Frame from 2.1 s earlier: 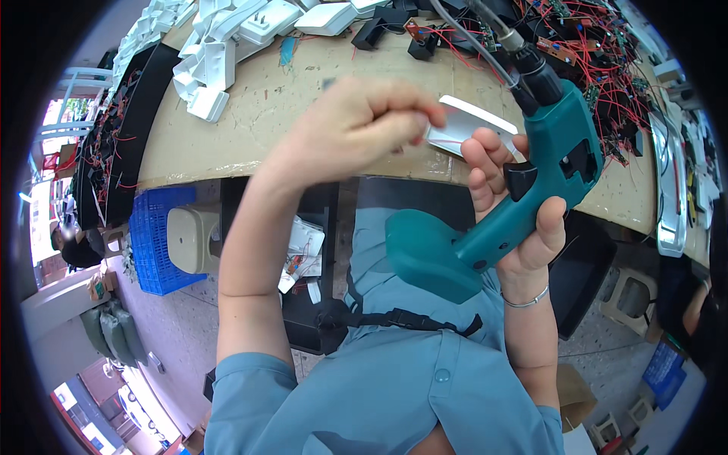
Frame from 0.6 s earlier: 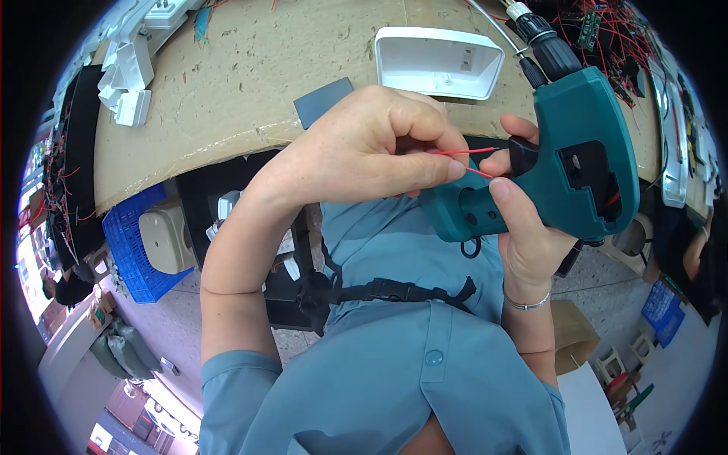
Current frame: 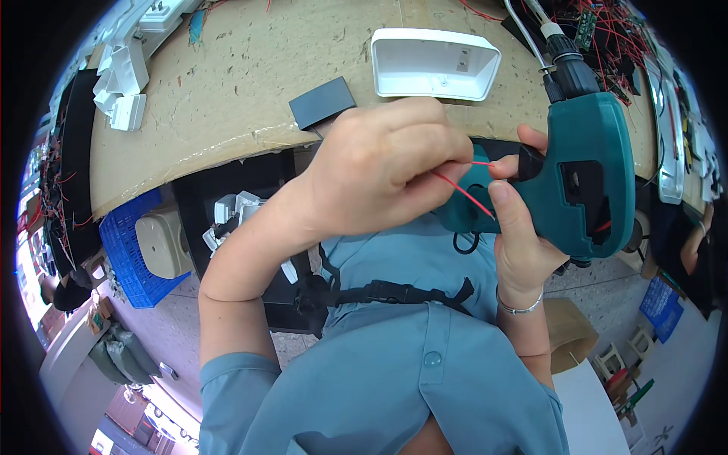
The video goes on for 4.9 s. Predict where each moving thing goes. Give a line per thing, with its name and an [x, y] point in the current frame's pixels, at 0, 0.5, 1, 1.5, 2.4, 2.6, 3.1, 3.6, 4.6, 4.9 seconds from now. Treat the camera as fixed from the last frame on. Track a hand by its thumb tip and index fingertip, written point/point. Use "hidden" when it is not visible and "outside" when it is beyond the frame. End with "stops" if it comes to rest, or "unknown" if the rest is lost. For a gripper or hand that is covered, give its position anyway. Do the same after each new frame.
teal soldering gun: [578, 171] [579, 173] [589, 225] [567, 271] [566, 271] [563, 270] [551, 260] [545, 250] [543, 227] [544, 227]
white plastic casing: [435, 65] [435, 65] [435, 65] [435, 65] [435, 65] [435, 65] [452, 61] stops
black box module with red wires: [322, 104] [324, 107] [296, 93] [286, 100] [286, 97] [284, 101] [293, 94] [297, 92] stops
left hand: [447, 166]/[461, 159] [442, 178]/[457, 168] [434, 108]/[441, 98] [434, 88]/[435, 81] [437, 91]/[437, 86] [435, 85]/[434, 76] [438, 81]/[432, 77] [439, 82]/[432, 77] [443, 85]/[441, 73] [445, 83]/[440, 73]
right hand: [494, 183]/[547, 129] [493, 182]/[552, 128] [537, 245]/[577, 180] [517, 293]/[549, 242] [514, 296]/[541, 247] [511, 294]/[538, 246] [500, 286]/[521, 242] [492, 281]/[510, 235] [482, 261]/[505, 226] [480, 264]/[506, 235]

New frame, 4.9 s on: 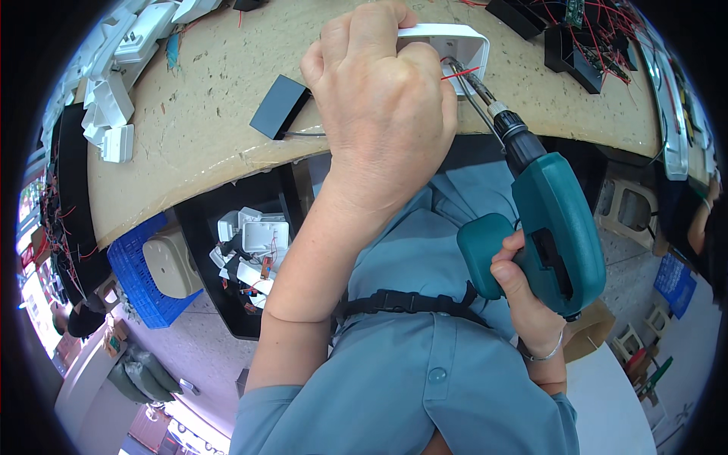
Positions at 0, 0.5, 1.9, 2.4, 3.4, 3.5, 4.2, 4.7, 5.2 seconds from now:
teal soldering gun: [553, 222] [551, 221] [567, 252] [595, 267] [590, 269] [588, 275] [562, 240] [563, 224] [559, 217]
white plastic casing: [441, 52] [441, 53] hidden [431, 53] [418, 51] [418, 51] [447, 59] stops
right hand: [488, 267]/[513, 233] [487, 265]/[511, 233] [498, 298]/[535, 226] [533, 298]/[570, 226] [526, 302]/[563, 232] [522, 305]/[559, 238] [503, 287]/[536, 222] [497, 266]/[524, 228] [495, 260]/[528, 216]

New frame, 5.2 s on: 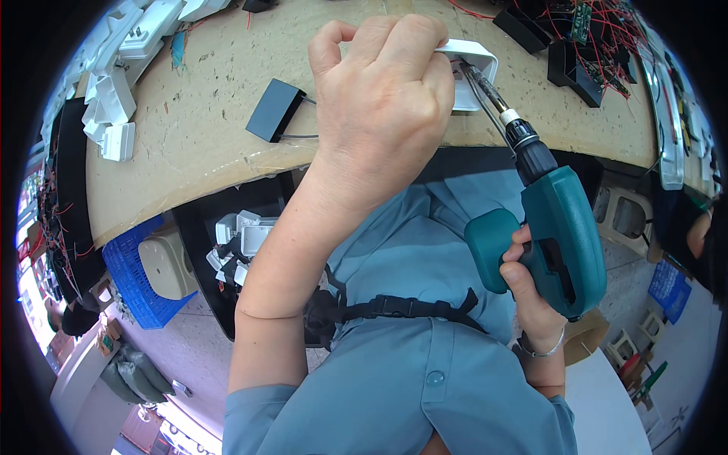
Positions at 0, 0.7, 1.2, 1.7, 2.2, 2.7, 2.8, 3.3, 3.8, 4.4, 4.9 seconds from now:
teal soldering gun: [557, 227] [556, 228] [553, 233] [552, 242] [555, 234] [554, 229] [554, 230] [550, 230] [547, 235] [565, 265] [579, 264]
white plastic casing: [457, 74] [459, 75] [460, 75] [460, 74] [457, 74] [456, 73] [457, 74] [460, 74] [459, 75] [447, 60] [443, 59]
left hand: [429, 70]/[428, 74] [428, 75]/[427, 76] [428, 72]/[427, 73] [431, 77]/[429, 73] [429, 74]/[428, 70] [435, 54]/[439, 49] [449, 49]/[455, 45] [429, 75]/[429, 70] [452, 49]/[454, 46] [432, 52]/[424, 53] [428, 52]/[422, 51]
right hand: [495, 269]/[527, 227] [493, 268]/[531, 225] [488, 276]/[519, 238] [486, 281]/[516, 245] [491, 273]/[518, 241] [492, 267]/[529, 225] [490, 267]/[528, 224] [485, 269]/[518, 231] [483, 275]/[517, 236] [492, 303]/[526, 236] [509, 297]/[546, 228]

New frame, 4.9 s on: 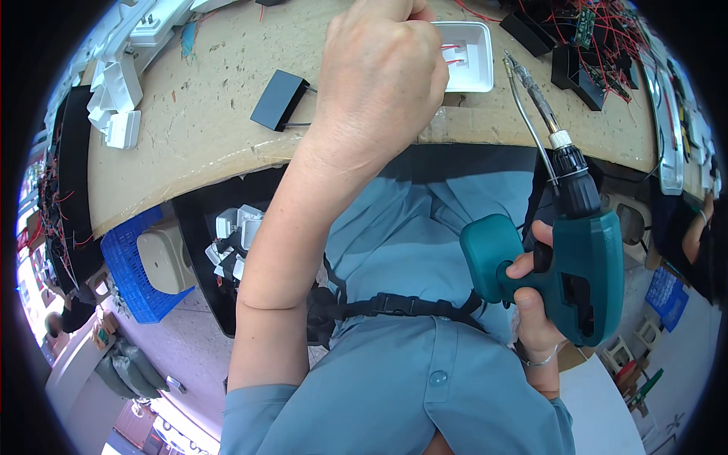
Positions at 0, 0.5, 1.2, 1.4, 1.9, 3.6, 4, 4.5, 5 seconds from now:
teal soldering gun: [580, 262] [569, 262] [566, 241] [568, 235] [570, 230] [597, 235] [596, 233] [605, 224] [616, 245]
white plastic casing: [453, 57] [458, 64] [472, 69] [480, 70] [482, 70] [245, 254] [259, 239] [259, 239] hidden
white plastic casing: [123, 129] [123, 129] [123, 129] [123, 129] [123, 129] [123, 129] [122, 120] [218, 107] [492, 91]
left hand: [438, 50]/[432, 49] [445, 58]/[441, 59] [458, 84]/[439, 79] [457, 86]/[439, 87] [454, 87]/[439, 88] [244, 285]/[231, 244] [143, 99]/[114, 125] [198, 143]/[207, 104] [494, 87]/[480, 61]
right hand: [511, 293]/[548, 226] [504, 299]/[540, 237] [505, 282]/[533, 232] [509, 278]/[538, 226] [511, 273]/[539, 228] [555, 266]/[582, 207] [557, 261]/[587, 206] [571, 247]/[595, 195] [579, 265]/[609, 213]

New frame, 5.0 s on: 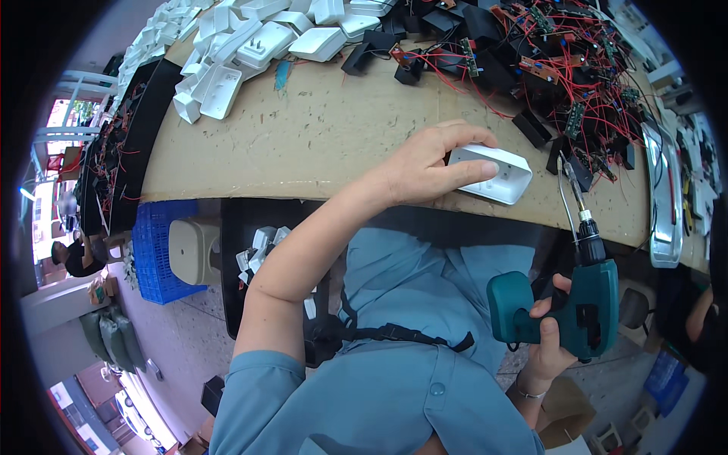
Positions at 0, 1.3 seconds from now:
teal soldering gun: [585, 301] [567, 238]
left hand: [491, 172]/[490, 150] [373, 95]/[387, 83]
right hand: [548, 316]/[583, 277] [553, 260]/[555, 195]

